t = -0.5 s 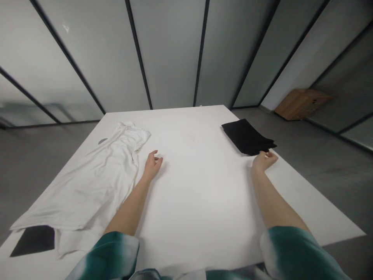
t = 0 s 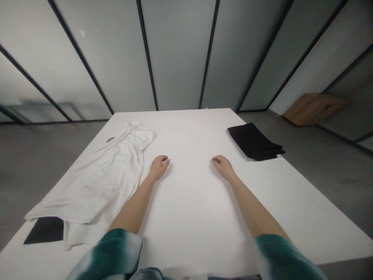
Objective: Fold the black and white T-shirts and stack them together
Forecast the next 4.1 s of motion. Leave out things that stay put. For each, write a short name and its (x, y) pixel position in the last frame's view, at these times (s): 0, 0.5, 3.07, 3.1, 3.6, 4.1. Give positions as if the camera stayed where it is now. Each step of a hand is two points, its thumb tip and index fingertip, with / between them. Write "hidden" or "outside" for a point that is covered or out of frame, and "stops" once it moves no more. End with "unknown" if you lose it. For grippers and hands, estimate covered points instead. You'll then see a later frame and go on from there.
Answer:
white T-shirt: (102, 176) (102, 176) (185, 174) (186, 174) (187, 176) (195, 165)
left hand: (168, 161)/(168, 159) (168, 161)/(168, 159) (168, 151)/(164, 144) (170, 152)/(166, 143) (177, 155)/(179, 158) (173, 144)/(175, 141)
right hand: (214, 160)/(214, 160) (214, 160)/(212, 160) (214, 159)/(213, 154) (213, 160)/(212, 155) (219, 158)/(217, 162) (235, 139)/(230, 143)

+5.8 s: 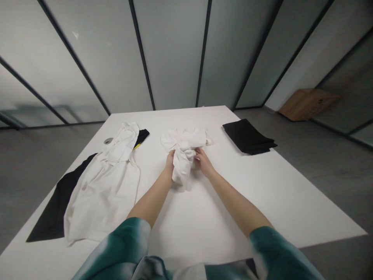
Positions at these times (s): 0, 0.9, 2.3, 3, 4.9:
white T-shirt: (184, 152) (193, 167) (192, 170) (189, 168) (190, 164)
left hand: (180, 148)/(187, 147) (146, 149)/(144, 146) (168, 159)/(163, 151) (168, 157)/(163, 149) (132, 141)/(139, 144)
right hand: (195, 152)/(191, 147) (239, 162)/(236, 161) (220, 150)/(219, 150) (210, 127)/(210, 130) (220, 147)/(218, 150)

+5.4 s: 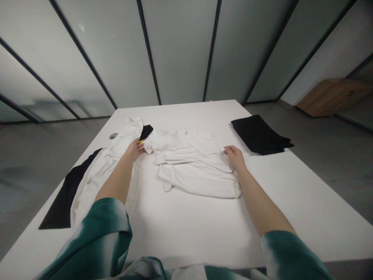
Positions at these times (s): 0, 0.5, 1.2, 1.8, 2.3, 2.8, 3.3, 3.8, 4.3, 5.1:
white T-shirt: (194, 163) (193, 162) (193, 162) (193, 164) (191, 163) (191, 154) (188, 147) (188, 147) (187, 153) (186, 147)
right hand: (225, 147)/(223, 150) (224, 148)/(223, 150) (224, 148)/(223, 150) (224, 148)/(223, 149) (197, 156)/(203, 149) (204, 140)/(203, 138) unknown

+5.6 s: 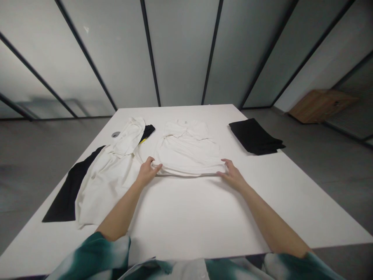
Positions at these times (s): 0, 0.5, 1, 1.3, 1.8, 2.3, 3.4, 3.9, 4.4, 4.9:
white T-shirt: (188, 150) (189, 151) (190, 146) (189, 143) (191, 159) (191, 155) (188, 150) (194, 157) (197, 161) (198, 160)
left hand: (159, 164)/(156, 163) (157, 168)/(162, 165) (149, 148)/(149, 148) (165, 147)/(165, 147) (163, 163)/(163, 164) (159, 140)/(159, 135) (172, 152)/(172, 144) (183, 157)/(178, 155) (180, 153)/(177, 149) (181, 146)/(179, 145)
right hand: (219, 170)/(219, 161) (228, 174)/(218, 166) (238, 150)/(232, 149) (216, 151)/(212, 148) (224, 166)/(220, 167) (220, 142)/(221, 138) (207, 153)/(207, 147) (210, 155)/(212, 151) (217, 156)/(221, 155) (220, 154)/(220, 156)

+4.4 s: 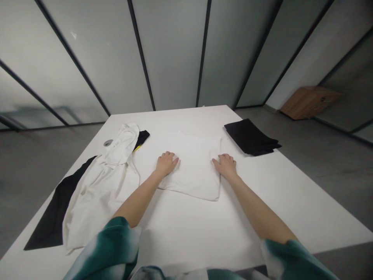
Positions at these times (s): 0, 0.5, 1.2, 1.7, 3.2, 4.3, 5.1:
white T-shirt: (194, 166) (196, 165) (191, 138) (188, 131) (185, 148) (189, 154) (186, 161)
left hand: (177, 159)/(174, 155) (177, 151)/(175, 150) (163, 116)/(162, 114) (157, 129)/(156, 128) (182, 163)/(179, 159) (177, 160)/(178, 162) (178, 161)/(177, 155)
right hand: (214, 160)/(219, 158) (217, 158)/(218, 159) (226, 121)/(226, 119) (221, 130)/(220, 128) (193, 163)/(191, 159) (206, 157)/(202, 155) (192, 161)/(193, 155)

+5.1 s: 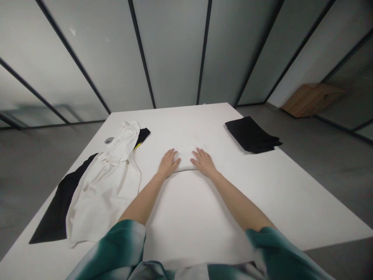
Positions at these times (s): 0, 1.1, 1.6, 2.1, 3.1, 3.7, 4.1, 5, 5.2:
white T-shirt: (186, 159) (228, 150) (263, 113) (251, 129) stops
white hooded top with drawstrings: (105, 181) (105, 181) (105, 181) (105, 181) (105, 181) (106, 176) (111, 172) (152, 177) (149, 178)
left hand: (178, 159)/(177, 153) (170, 154)/(169, 152) (169, 155)/(170, 153) (170, 155)/(170, 153) (167, 154)/(169, 152) (127, 155)/(126, 154) (139, 142)/(139, 141) (134, 149)/(129, 150) (144, 156)/(138, 156)
right hand: (193, 159)/(193, 152) (236, 144)/(237, 141) (268, 121)/(271, 119) unknown

